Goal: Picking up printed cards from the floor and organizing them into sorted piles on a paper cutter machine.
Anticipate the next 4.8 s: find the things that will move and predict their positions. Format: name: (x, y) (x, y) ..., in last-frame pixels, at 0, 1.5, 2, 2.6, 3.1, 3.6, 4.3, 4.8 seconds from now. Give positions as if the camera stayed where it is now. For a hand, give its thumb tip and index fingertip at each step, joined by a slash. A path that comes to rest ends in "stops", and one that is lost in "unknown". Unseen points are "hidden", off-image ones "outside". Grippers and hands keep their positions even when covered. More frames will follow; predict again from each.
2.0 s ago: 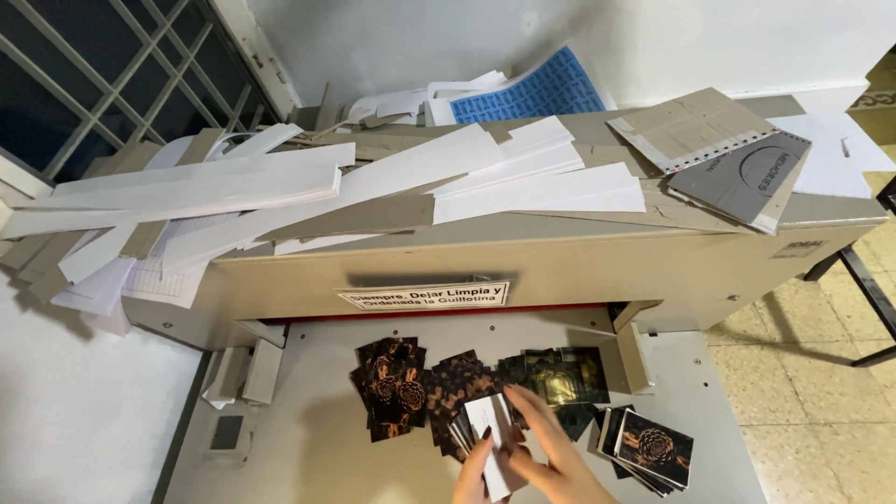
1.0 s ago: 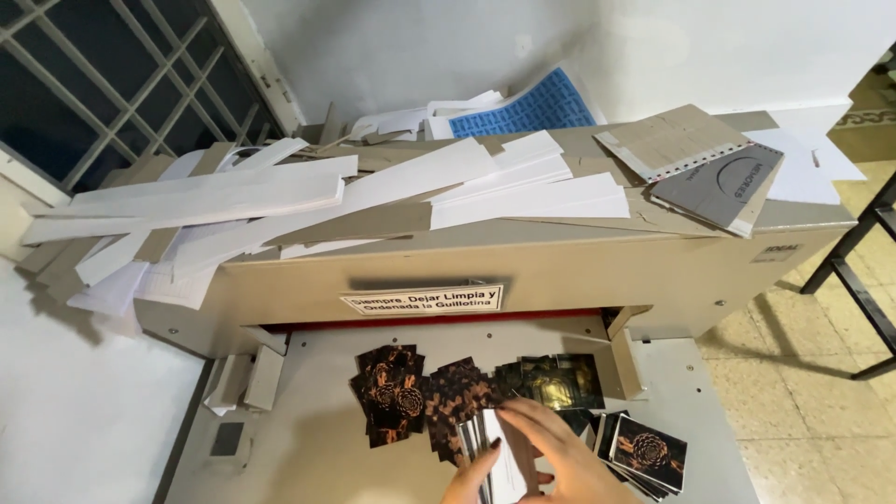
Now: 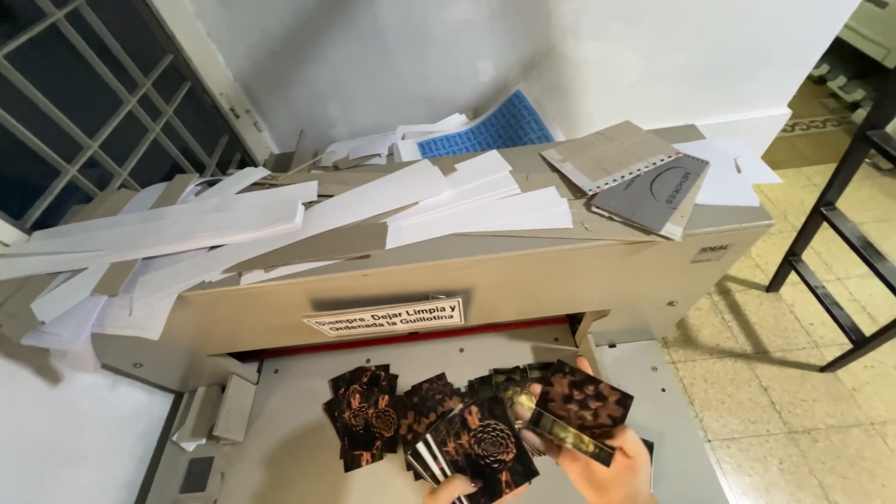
stack of printed cards: (473, 451) (478, 468) (542, 452) (479, 496) (479, 483) (448, 480) (438, 480) (436, 484)
left hand: (483, 474)/(490, 462) (462, 455)/(453, 489) outside/(504, 448) (486, 500)/(493, 486) outside/(492, 471) (473, 480)/(464, 463) (452, 472)/(439, 469) (437, 458)/(468, 473)
right hand: (544, 440)/(535, 428) (502, 479)/(506, 443) (550, 460)/(554, 428) outside/(459, 448) outside/(474, 429) (485, 468)/(483, 437) (489, 448)/(488, 434) (488, 462)/(480, 431)

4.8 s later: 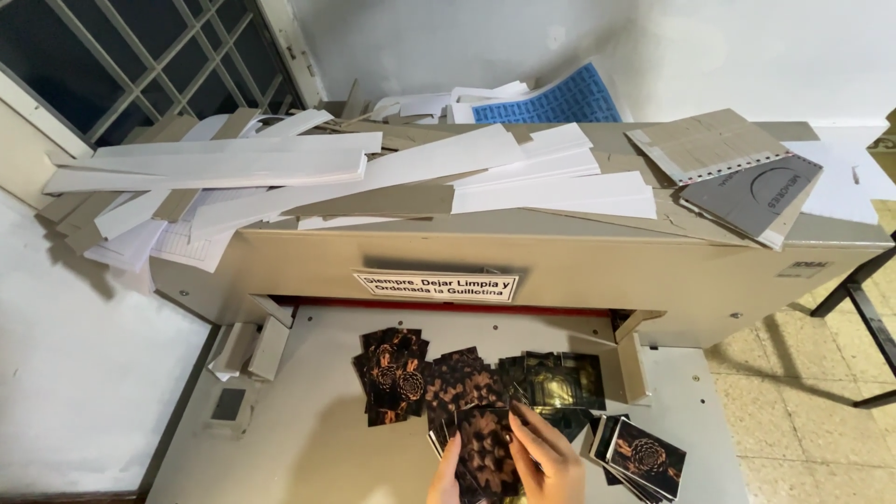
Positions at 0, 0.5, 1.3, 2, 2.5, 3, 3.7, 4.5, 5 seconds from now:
stack of printed cards: (455, 451) (436, 459) (410, 499) (491, 469) (496, 455) (504, 453) (485, 443) (462, 434) (467, 436)
brown butterfly pattern card: (487, 451) (507, 419) (469, 397) (469, 397) (469, 397) (469, 397) hidden hidden hidden
green and gold card: hidden hidden hidden hidden (519, 454) (561, 457) (551, 429) (591, 365) (591, 365)
green and gold card: hidden hidden hidden hidden hidden hidden hidden (519, 437) (499, 452)
left hand: (460, 427)/(486, 446) (410, 441)/(453, 435) outside/(415, 469) (457, 480)/(487, 463) (461, 463)/(484, 449) (500, 447)/(532, 439) (486, 428)/(525, 426) (468, 424)/(472, 446) (483, 441)/(461, 424)
right hand: (514, 441)/(511, 409) (532, 407)/(534, 383) outside/(391, 452) outside/(494, 427) (517, 483)/(517, 412) (541, 482)/(570, 405) (515, 476)/(534, 376) (507, 483)/(530, 395) (482, 501)/(495, 406)

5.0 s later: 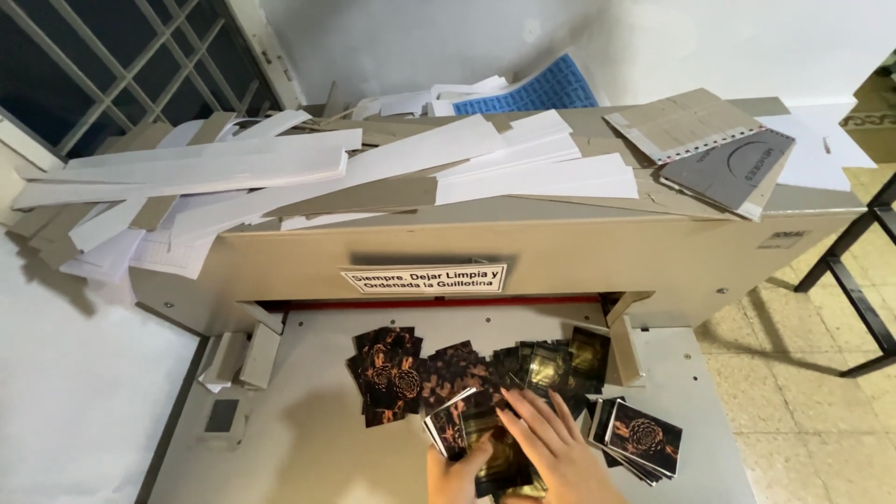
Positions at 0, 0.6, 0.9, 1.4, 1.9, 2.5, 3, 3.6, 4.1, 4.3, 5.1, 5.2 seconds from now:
stack of printed cards: (470, 437) (469, 435) (470, 437) (424, 421) (439, 421) (325, 458) (361, 471) (389, 446) (388, 450) (380, 449) (413, 464) (413, 467)
green and gold card: (504, 451) (513, 449) (513, 451) (553, 390) (554, 379) stops
dark dreamcatcher card: hidden hidden hidden (482, 434) (502, 432) (445, 374) (383, 380) stops
brown butterfly pattern card: hidden hidden hidden hidden hidden (380, 457) (405, 465) (453, 404) stops
dark dreamcatcher card: hidden hidden hidden hidden hidden hidden hidden (429, 454) (459, 404) (438, 420) (440, 455) (440, 458)
left hand: (487, 440)/(464, 425) (478, 413)/(494, 421) (479, 422)/(507, 417) (450, 416)/(426, 433) (469, 413)/(446, 421) (356, 436)/(336, 452) (377, 457)/(379, 460) (421, 434)/(404, 424) (388, 430)/(390, 461) (391, 432)/(382, 446) (422, 453)/(435, 432) (422, 453)/(437, 437)
right hand: (490, 501)/(497, 405) (510, 484)/(518, 400) (518, 486)/(521, 404) (541, 431)/(575, 361) (516, 425)/(516, 421) (466, 384)/(467, 361) (446, 445)/(441, 448) (490, 412)/(484, 404) (478, 395)/(477, 404) (458, 412)/(458, 402) outside/(424, 407) outside/(422, 410)

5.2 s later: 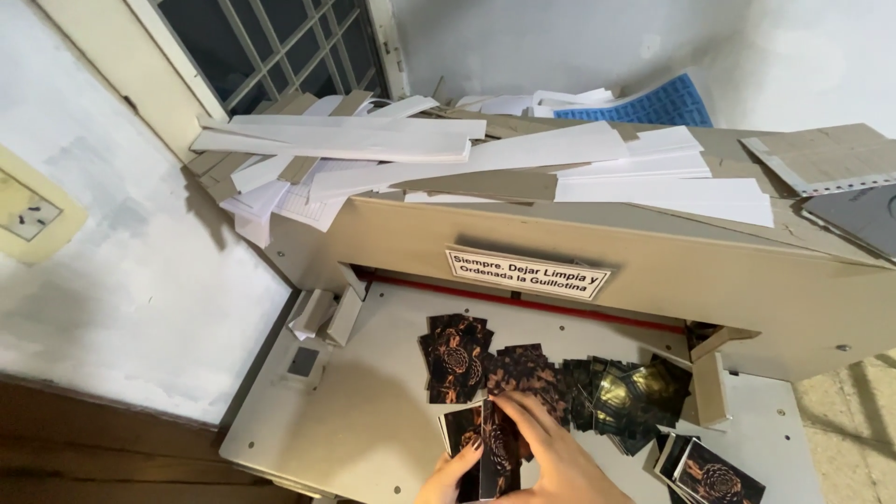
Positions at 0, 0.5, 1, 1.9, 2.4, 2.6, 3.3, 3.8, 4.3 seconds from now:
stack of printed cards: (470, 448) (437, 445) (400, 425) (410, 420) (410, 425) (421, 424) (407, 425) stops
dark dreamcatcher card: (500, 445) (466, 439) (452, 416) (461, 373) hidden hidden hidden hidden hidden
dark dreamcatcher card: hidden hidden hidden (436, 425) (447, 393) (455, 395) (450, 395) (464, 383) (448, 367)
left hand: (482, 436)/(495, 426) (447, 431)/(470, 426) (430, 419)/(418, 407) (409, 406)/(424, 410) (422, 407)/(418, 407) (437, 412)/(447, 403) (434, 412)/(413, 421) (411, 402)/(411, 403) (417, 412)/(399, 410)
right hand: (480, 496)/(489, 395) (516, 421)/(552, 344) (457, 427)/(452, 390) (465, 421)/(457, 411) (471, 389)/(462, 366) (475, 397)/(468, 371) (464, 401)/(471, 365) (487, 389)/(495, 348) (455, 417)/(440, 408)

